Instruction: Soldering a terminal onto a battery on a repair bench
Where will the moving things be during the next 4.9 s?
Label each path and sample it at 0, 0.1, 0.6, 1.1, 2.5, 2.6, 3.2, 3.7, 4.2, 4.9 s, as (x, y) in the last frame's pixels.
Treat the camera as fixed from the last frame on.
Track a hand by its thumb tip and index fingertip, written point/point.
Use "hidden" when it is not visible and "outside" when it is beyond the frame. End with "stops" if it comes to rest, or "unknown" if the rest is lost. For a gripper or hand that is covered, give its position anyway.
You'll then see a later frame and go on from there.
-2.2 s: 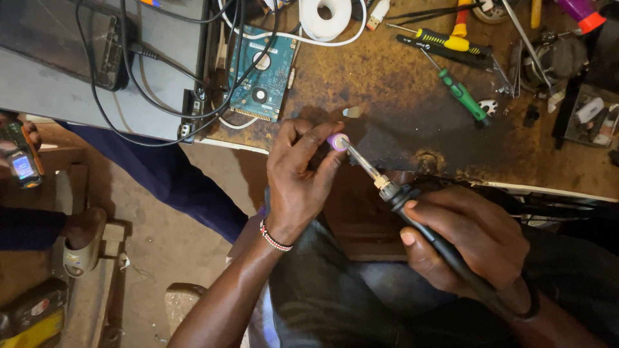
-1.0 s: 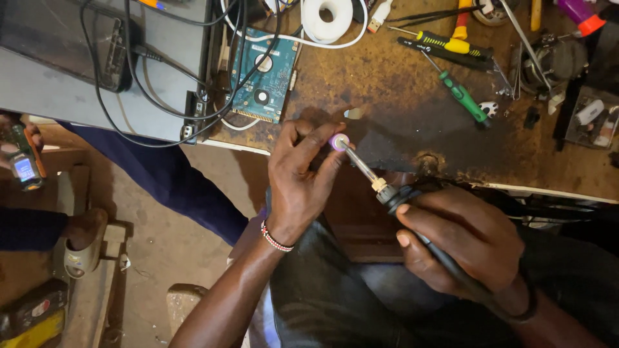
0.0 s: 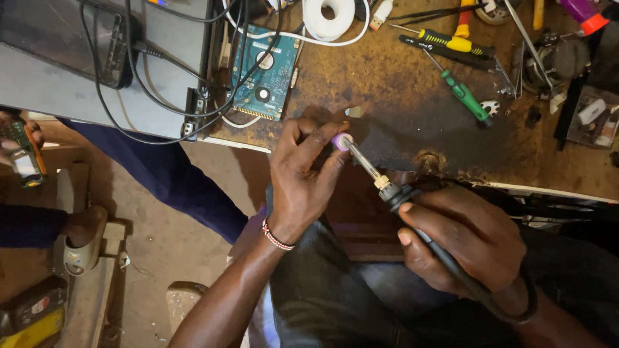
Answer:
right hand: (407, 233)/(401, 212) (408, 232)/(402, 213) (406, 232)/(401, 214) (411, 235)/(409, 209) (403, 232)/(401, 213) (402, 231)/(399, 211) (400, 232)/(395, 210) (403, 236)/(402, 213) (399, 235)/(412, 216) (404, 236)/(416, 217)

